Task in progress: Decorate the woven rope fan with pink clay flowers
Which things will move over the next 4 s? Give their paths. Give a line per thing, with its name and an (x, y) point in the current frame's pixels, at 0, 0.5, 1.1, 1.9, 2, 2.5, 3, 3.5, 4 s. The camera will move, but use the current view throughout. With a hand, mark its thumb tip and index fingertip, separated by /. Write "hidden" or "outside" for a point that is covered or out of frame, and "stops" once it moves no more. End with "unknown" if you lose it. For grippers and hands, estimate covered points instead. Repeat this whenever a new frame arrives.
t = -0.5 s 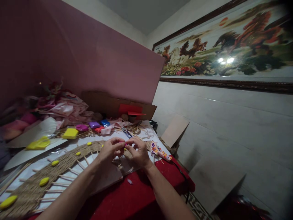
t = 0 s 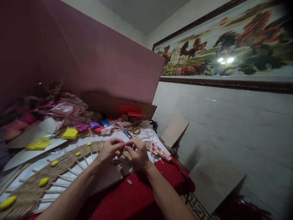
small pink clay piece: (125, 145) (125, 146) (145, 134) (125, 143) (125, 144) (125, 144) (126, 145) (126, 145) (137, 136)
left hand: (126, 144)/(123, 144) (126, 144)/(122, 144) (125, 138)/(122, 141) (125, 141)/(124, 140) (125, 140)/(124, 141) (125, 140)/(123, 143) (126, 142)/(123, 143) (127, 144)/(124, 144) (119, 142)/(119, 139)
right hand: (126, 147)/(125, 147) (125, 148)/(125, 149) (148, 131)/(147, 133) (128, 142)/(128, 140) (127, 143)/(128, 142) (126, 145)/(126, 142) (126, 146)/(125, 145) (126, 147)/(125, 147) (139, 136)/(139, 136)

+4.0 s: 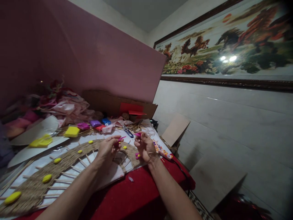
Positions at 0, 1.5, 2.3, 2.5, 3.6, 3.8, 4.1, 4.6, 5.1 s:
small pink clay piece: (138, 134) (132, 140) (129, 142) stops
left hand: (121, 140)/(121, 137) (129, 141)/(127, 143) (131, 141)/(127, 148) (129, 139)/(126, 148) stops
right hand: (141, 134)/(140, 134) (135, 138)/(133, 137) (126, 145)/(128, 142) (127, 143)/(127, 141) (129, 143)/(127, 140) (128, 143)/(128, 142) stops

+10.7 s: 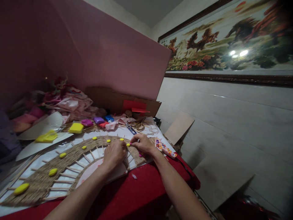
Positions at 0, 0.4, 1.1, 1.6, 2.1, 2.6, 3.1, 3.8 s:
left hand: (123, 148)/(126, 149) (122, 149)/(126, 149) (123, 148)/(126, 149) (123, 149)/(126, 148) (123, 148)/(126, 149) (123, 149)/(126, 149) (123, 149)/(126, 149) (122, 138)/(123, 139)
right hand: (131, 145)/(130, 145) (132, 143)/(131, 142) (137, 143)/(132, 142) (136, 147)/(130, 145) (136, 147)/(130, 146) (138, 144)/(134, 146) (137, 144)/(133, 145) (129, 145)/(130, 145)

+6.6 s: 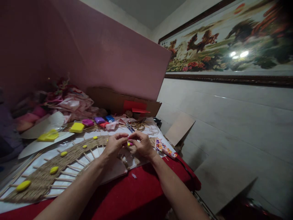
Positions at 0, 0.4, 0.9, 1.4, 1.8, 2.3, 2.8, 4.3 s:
right hand: (130, 139)/(129, 139) (132, 139)/(128, 139) (135, 131)/(135, 134) (135, 133)/(133, 136) (132, 135)/(131, 135) (131, 135)/(129, 136) (131, 136)/(132, 137) (134, 135)/(134, 132)

